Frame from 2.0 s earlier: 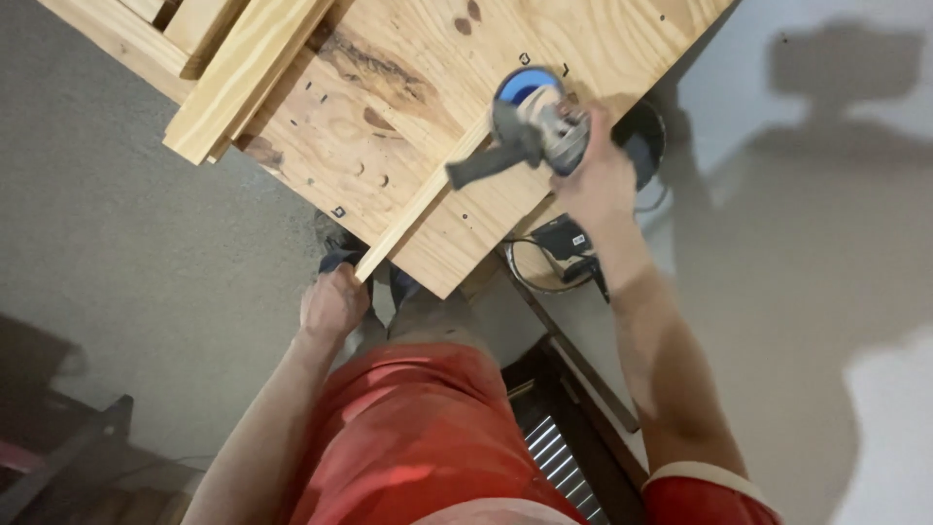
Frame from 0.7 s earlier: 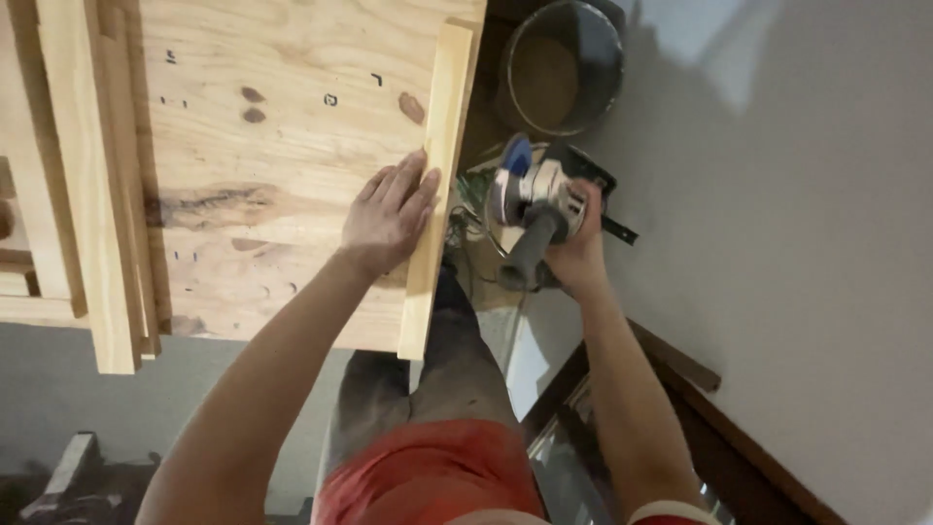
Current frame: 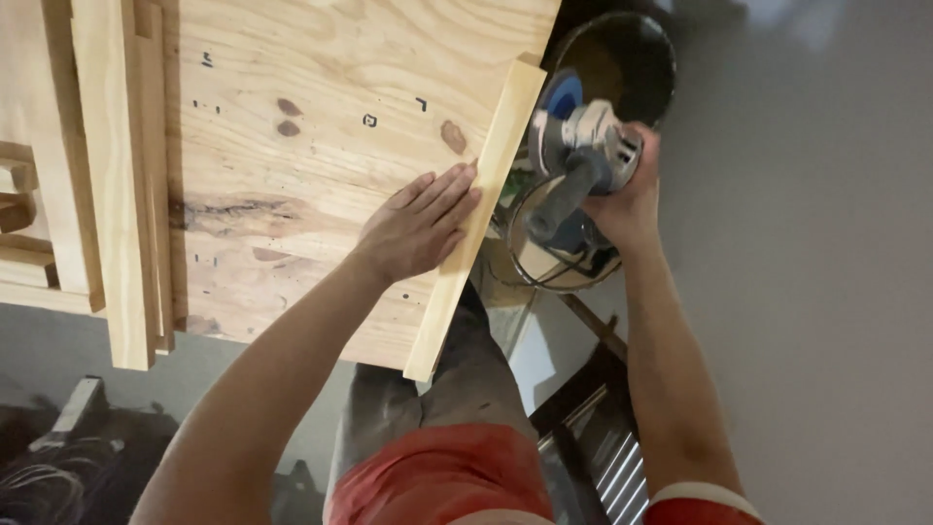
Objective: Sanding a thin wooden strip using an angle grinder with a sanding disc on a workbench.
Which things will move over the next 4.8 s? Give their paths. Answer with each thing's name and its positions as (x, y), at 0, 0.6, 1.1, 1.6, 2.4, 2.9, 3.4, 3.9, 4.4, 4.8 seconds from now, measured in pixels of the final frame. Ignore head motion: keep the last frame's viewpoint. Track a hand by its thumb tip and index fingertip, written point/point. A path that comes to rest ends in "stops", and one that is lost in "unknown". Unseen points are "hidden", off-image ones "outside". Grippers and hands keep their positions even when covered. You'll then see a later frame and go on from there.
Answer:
angle grinder with blue sanding disc: (589, 149) (554, 195) (472, 360) (462, 442) (477, 371) (551, 201) (571, 177) (481, 362) (460, 456) (513, 460)
thin pale wooden strip: (474, 219) (478, 220) (461, 268) (451, 304) (461, 284) (474, 223) (470, 229) (461, 278) (460, 264) (415, 241)
left hand: (470, 233)/(484, 192) (468, 233)/(488, 195) (470, 227)/(478, 204) (450, 296)/(446, 249) (440, 327)/(470, 254) (434, 317)/(464, 257) (428, 316)/(465, 257) (437, 325)/(468, 252) (492, 265)/(469, 229) (435, 262)/(453, 255)
right hand: (562, 183)/(625, 127) (538, 224)/(583, 179) (481, 376)/(501, 345) (453, 471)/(486, 432) (470, 397)/(504, 362) (539, 246)/(582, 190) (556, 221)/(599, 170) (472, 394)/(509, 355) (448, 487)/(484, 452) (489, 487)/(535, 460)

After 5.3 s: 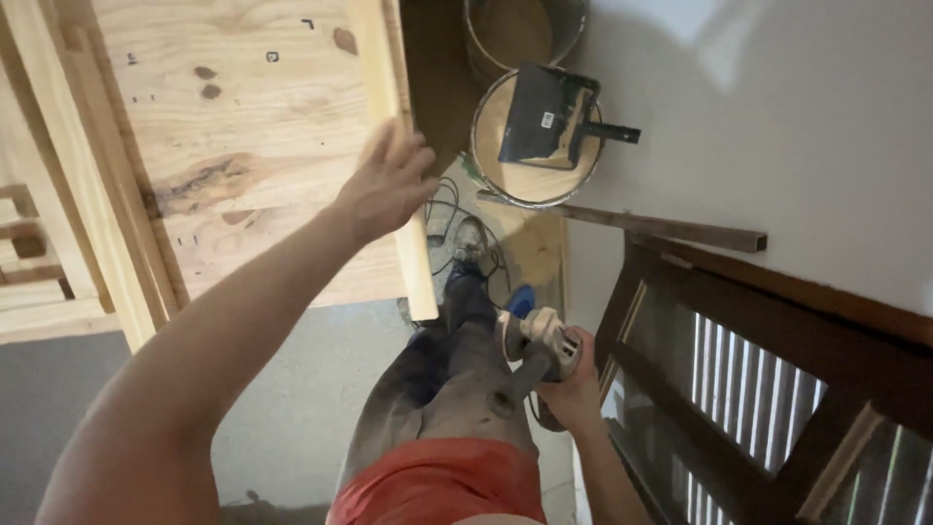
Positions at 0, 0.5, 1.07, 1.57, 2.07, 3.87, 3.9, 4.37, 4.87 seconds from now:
angle grinder with blue sanding disc: (545, 341) (508, 335) (487, 323) (487, 247) (466, 55) (494, 322) (495, 320) (485, 251) outside
thin pale wooden strip: (397, 146) (418, 169) (426, 178) (421, 149) (406, 81) (427, 188) (427, 189) (421, 142) (410, 89)
left hand: (409, 200)/(431, 195) (416, 140)/(411, 94) (412, 127)/(409, 125) (411, 127)/(405, 83) (404, 128)/(401, 76) unknown
right hand: (531, 378)/(566, 335) (496, 368)/(526, 322) (477, 355)/(509, 309) (478, 282)/(505, 231) (464, 100)/(488, 31) (503, 327)/(508, 316) (502, 323)/(506, 312) (492, 251)/(499, 239) (456, 34)/outside

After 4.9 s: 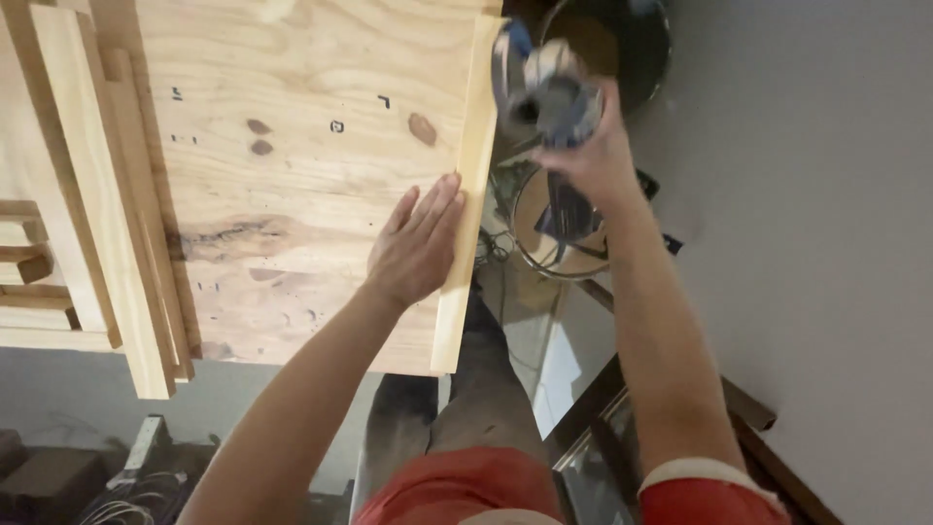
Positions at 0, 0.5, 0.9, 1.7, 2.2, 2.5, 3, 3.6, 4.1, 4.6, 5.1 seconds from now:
angle grinder with blue sanding disc: (554, 99) (611, 255) (578, 342) (531, 433) (524, 342) (506, 307) (503, 290) (523, 283) (581, 257) (540, 275) (486, 284)
thin pale wooden strip: (469, 193) (476, 192) (352, 321) (300, 234) (405, 263) (429, 277) (448, 269) (451, 264) (446, 267) (452, 262) (441, 269)
left hand: (447, 232)/(462, 191) (488, 250)/(468, 202) (380, 346)/(360, 323) (292, 304)/(261, 273) (392, 305)/(370, 262) (468, 274)/(488, 228) (469, 275)/(490, 236) (475, 274)/(493, 238) (475, 275)/(491, 241) (472, 276)/(490, 238) (460, 269)/(473, 244)
right hand: (534, 160)/(577, 87) (575, 276)/(601, 239) (560, 363)/(580, 324) (505, 435)/(523, 421) (523, 363)/(535, 325) (532, 329)/(506, 316) (512, 302)/(495, 278) (504, 293)/(516, 243) (565, 298)/(584, 220) (577, 255)/(557, 280) (528, 277)/(509, 266)

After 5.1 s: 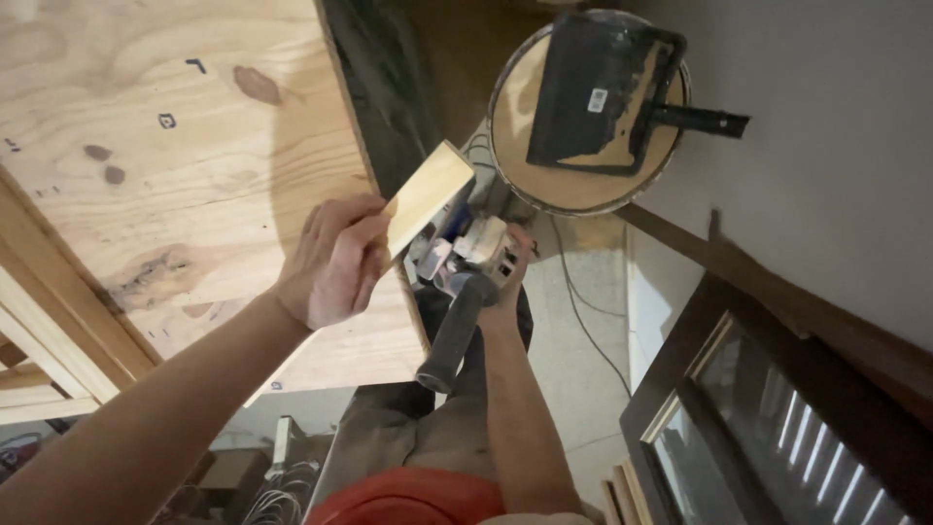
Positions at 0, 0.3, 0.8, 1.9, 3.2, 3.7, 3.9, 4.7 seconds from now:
angle grinder with blue sanding disc: (475, 254) (496, 245) (562, 178) (535, 342) (561, 319) (490, 350) (500, 338) (552, 279)
thin pale wooden strip: (357, 262) (360, 266) (359, 257) (295, 218) (285, 217) (330, 238) (323, 234) (295, 228)
left hand: (386, 255)/(393, 217) (406, 270)/(393, 216) (393, 263)/(389, 214) (414, 297)/(428, 254) (424, 298)/(405, 253) (429, 310)/(414, 250) (431, 305)/(412, 249) (410, 296)/(395, 256)
right hand: (522, 232)/(505, 221) (495, 228)/(522, 191) (556, 251)/(559, 126) (519, 337)/(483, 314) (561, 347)/(555, 293) (520, 315)/(502, 320) (514, 317)/(498, 303) (582, 324)/(545, 246)

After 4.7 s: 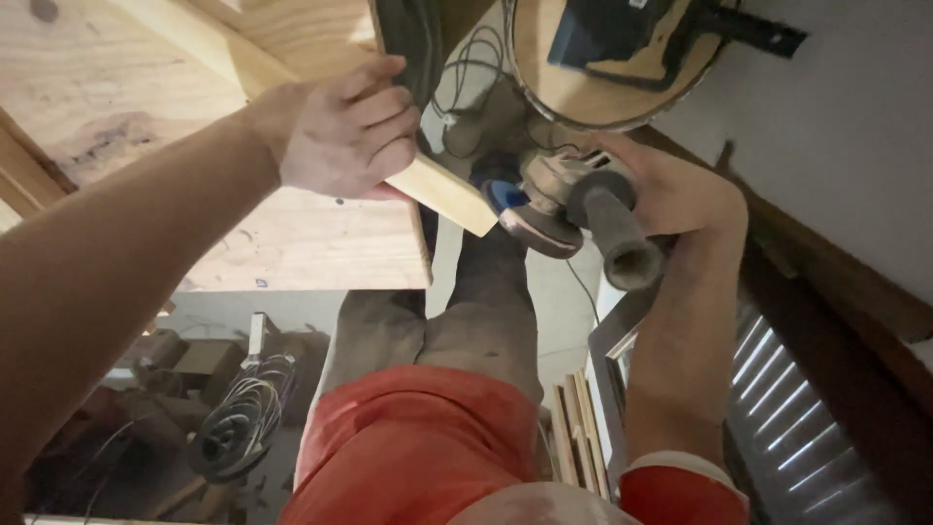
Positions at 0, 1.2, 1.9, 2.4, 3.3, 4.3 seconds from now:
angle grinder with blue sanding disc: (566, 193) (541, 318) (484, 186) (510, 183) (587, 173) (520, 258)
thin pale wooden strip: (284, 99) (327, 123) (370, 184) (377, 185) (386, 175) (270, 134)
left hand: (417, 195)/(400, 148) (230, 264)/(286, 240) (406, 202)/(422, 129) (407, 204)/(426, 137) (398, 204)/(425, 141) (380, 184)/(429, 163)
right hand: (590, 243)/(563, 156) (570, 310)/(556, 288) (473, 200)/(519, 165) (543, 155)/(553, 138) (543, 192)/(579, 93) (519, 236)/(523, 239)

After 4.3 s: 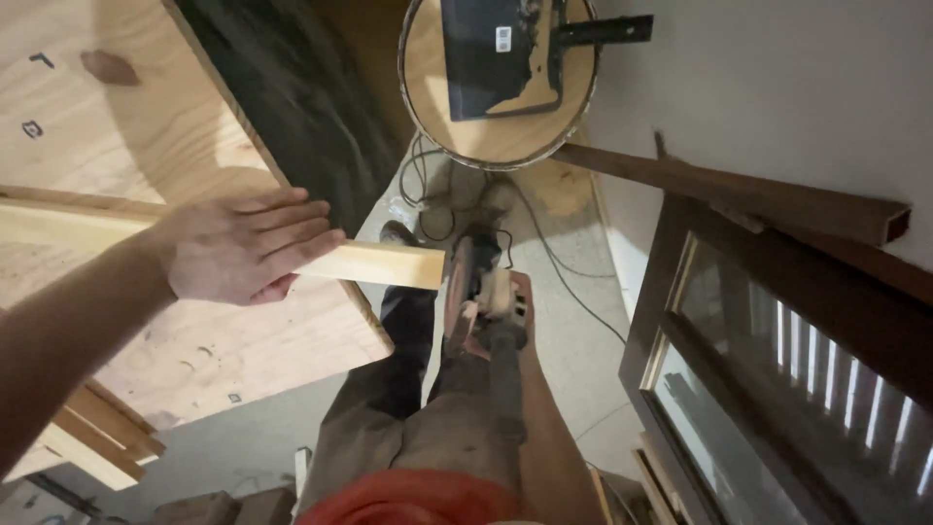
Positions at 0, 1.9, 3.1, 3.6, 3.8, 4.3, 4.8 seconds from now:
angle grinder with blue sanding disc: (491, 303) (502, 325) (496, 368) (487, 318) (482, 355) (510, 386) (490, 334)
thin pale wooden strip: (175, 239) (184, 237) (158, 253) (158, 233) (159, 233) (200, 218) (162, 241)
left hand: (302, 261)/(340, 227) (310, 276)/(335, 226) (308, 269)/(294, 250) (303, 281)/(299, 221) (312, 292)/(301, 223) (215, 202)/(90, 162) (318, 250)/(286, 165)
right hand: (483, 281)/(489, 283) (514, 315)/(501, 307) (478, 405)/(537, 362) (480, 373)/(533, 321) (481, 406)/(527, 356) (497, 433)/(549, 383) (482, 394)/(539, 338)

